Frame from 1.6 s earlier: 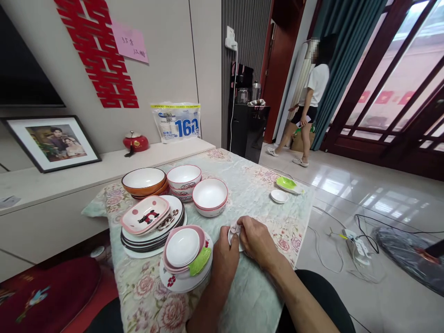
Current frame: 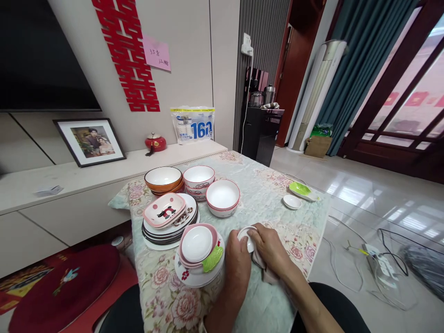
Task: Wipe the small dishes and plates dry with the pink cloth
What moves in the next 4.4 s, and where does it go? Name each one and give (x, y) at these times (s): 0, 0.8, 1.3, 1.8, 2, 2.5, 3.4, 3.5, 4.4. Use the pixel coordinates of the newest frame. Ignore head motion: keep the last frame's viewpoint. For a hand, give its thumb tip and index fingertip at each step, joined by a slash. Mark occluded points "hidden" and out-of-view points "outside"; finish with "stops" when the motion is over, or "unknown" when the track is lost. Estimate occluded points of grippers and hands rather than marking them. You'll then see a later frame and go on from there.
pink cloth: (265, 268) (264, 267) (264, 265) (269, 254) (267, 259) (264, 263) (272, 259) (272, 257) (270, 265)
left hand: (241, 236)/(244, 236) (241, 236)/(244, 236) (244, 236)/(247, 238) (245, 233)/(244, 229) (249, 241)/(242, 221) (247, 230)/(246, 217) (247, 228)/(252, 226) (247, 228)/(252, 224) (251, 232)/(247, 218)
right hand: (250, 230)/(249, 238) (251, 229)/(250, 236) (254, 232)/(250, 234) (262, 223)/(257, 228) (260, 228)/(254, 221) (253, 237)/(245, 234) (267, 229)/(258, 226) (266, 225)/(259, 221) (256, 240)/(252, 243)

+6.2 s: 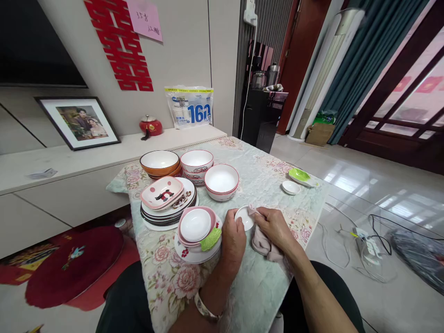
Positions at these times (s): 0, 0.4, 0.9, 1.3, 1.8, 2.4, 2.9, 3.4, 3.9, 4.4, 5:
small white dish: (244, 218) (247, 219) (246, 220) (246, 220) (240, 214) (252, 221) (250, 224) (255, 216) (252, 220) (248, 218) (256, 217)
pink cloth: (264, 244) (264, 242) (262, 244) (263, 242) (268, 245) (265, 241) (268, 244) (269, 237) (267, 241) (262, 242) (271, 236)
left hand: (239, 219)/(241, 212) (241, 222)/(246, 222) unknown
right hand: (252, 212)/(261, 225) (258, 214)/(253, 215) (253, 213)/(259, 224) (256, 212)/(254, 218) (254, 216)/(259, 231) (254, 205)/(247, 205) (253, 214)/(246, 211) (260, 203)/(256, 202) (254, 208)/(249, 208) (252, 208)/(247, 206) (263, 202)/(257, 205)

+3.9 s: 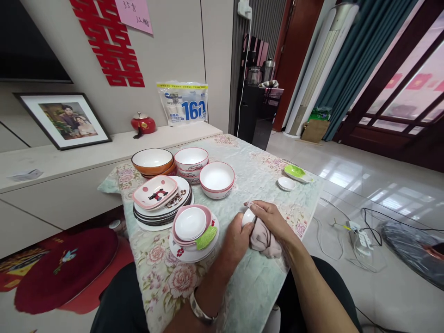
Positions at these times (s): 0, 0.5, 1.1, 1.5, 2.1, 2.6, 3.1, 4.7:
pink cloth: (264, 238) (259, 238) (267, 233) (256, 244) (261, 239) (258, 239) (262, 241) (259, 238)
left hand: (251, 223)/(250, 223) (247, 224)/(245, 226) (254, 222)/(250, 222) (247, 221)/(246, 221) (248, 221)/(247, 215) (247, 220)/(247, 218) (247, 224)/(250, 227) unknown
right hand: (250, 206)/(245, 205) (248, 205)/(243, 203) (259, 199)/(254, 202) (249, 207)/(239, 201) (250, 208)/(245, 205) (248, 206)/(241, 206) (255, 201)/(252, 213) (250, 214)/(243, 211)

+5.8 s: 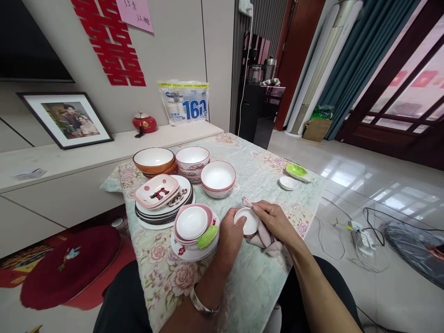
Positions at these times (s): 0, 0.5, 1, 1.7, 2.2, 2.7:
small white dish: (246, 221) (247, 217) (244, 212) (244, 211) (242, 207) (275, 189)
left hand: (245, 217)/(245, 214) (245, 218)/(247, 218) (240, 214)/(240, 214) (238, 212)/(239, 210) (241, 207)/(239, 209) (251, 215)/(248, 211)
right hand: (253, 206)/(247, 213) (256, 211)/(247, 209) (251, 210)/(249, 216) (246, 211)/(250, 221) (255, 203)/(250, 200) (280, 187)/(277, 193)

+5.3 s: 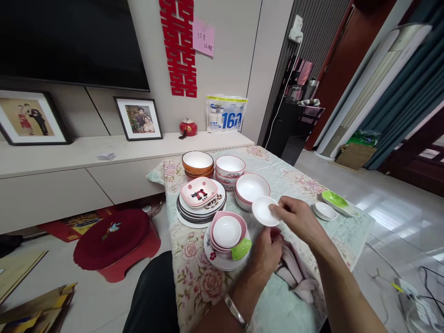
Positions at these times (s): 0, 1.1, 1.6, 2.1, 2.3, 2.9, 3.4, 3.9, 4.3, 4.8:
pink cloth: (295, 271) (308, 251) (292, 255) (293, 267) (290, 265) (296, 265) (298, 257) (294, 260) stops
small white dish: (266, 211) (271, 229) (275, 228) (279, 232) (278, 230) (280, 233) (278, 239) (276, 233) stops
left hand: (283, 230)/(280, 231) (263, 218)/(267, 212) (278, 226)/(276, 214) (275, 223)/(279, 219) (277, 224)/(277, 217) (276, 224)/(278, 218) (282, 238)/(281, 234) (274, 236)/(279, 236) (272, 232)/(275, 234) (272, 237)/(278, 236)
right hand: (272, 207)/(284, 217) (303, 228)/(299, 221) (279, 229)/(274, 223) (287, 235)/(283, 238) (283, 227)/(279, 227) (295, 232)/(291, 238) (289, 229)/(279, 227) (288, 230)/(280, 229) (283, 231)/(281, 235) (288, 230)/(279, 227)

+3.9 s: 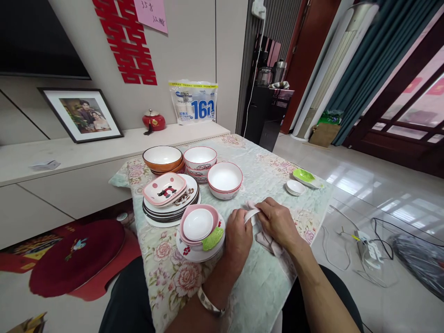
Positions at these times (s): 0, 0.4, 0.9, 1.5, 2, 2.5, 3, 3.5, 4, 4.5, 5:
pink cloth: (266, 238) (267, 238) (264, 238) (265, 238) (267, 243) (265, 242) (267, 241) (269, 247) (270, 242) (269, 238) (270, 241)
left hand: (248, 219)/(252, 219) (246, 217)/(249, 218) (247, 221)/(252, 219) (247, 220)/(250, 219) (245, 215)/(248, 216) (245, 216)/(248, 216) (248, 211)/(250, 202) (243, 207)/(248, 203) (248, 218)/(251, 214) (249, 219)/(252, 217) (244, 215)/(247, 215)
right hand: (260, 212)/(253, 212) (255, 213)/(255, 218) (260, 212)/(252, 211) (260, 211)/(254, 211) (253, 215)/(254, 217) (252, 215)/(253, 217) (257, 209)/(253, 209) (260, 218)/(257, 225) (257, 213)/(248, 209) (260, 210)/(256, 214) (253, 213)/(258, 222)

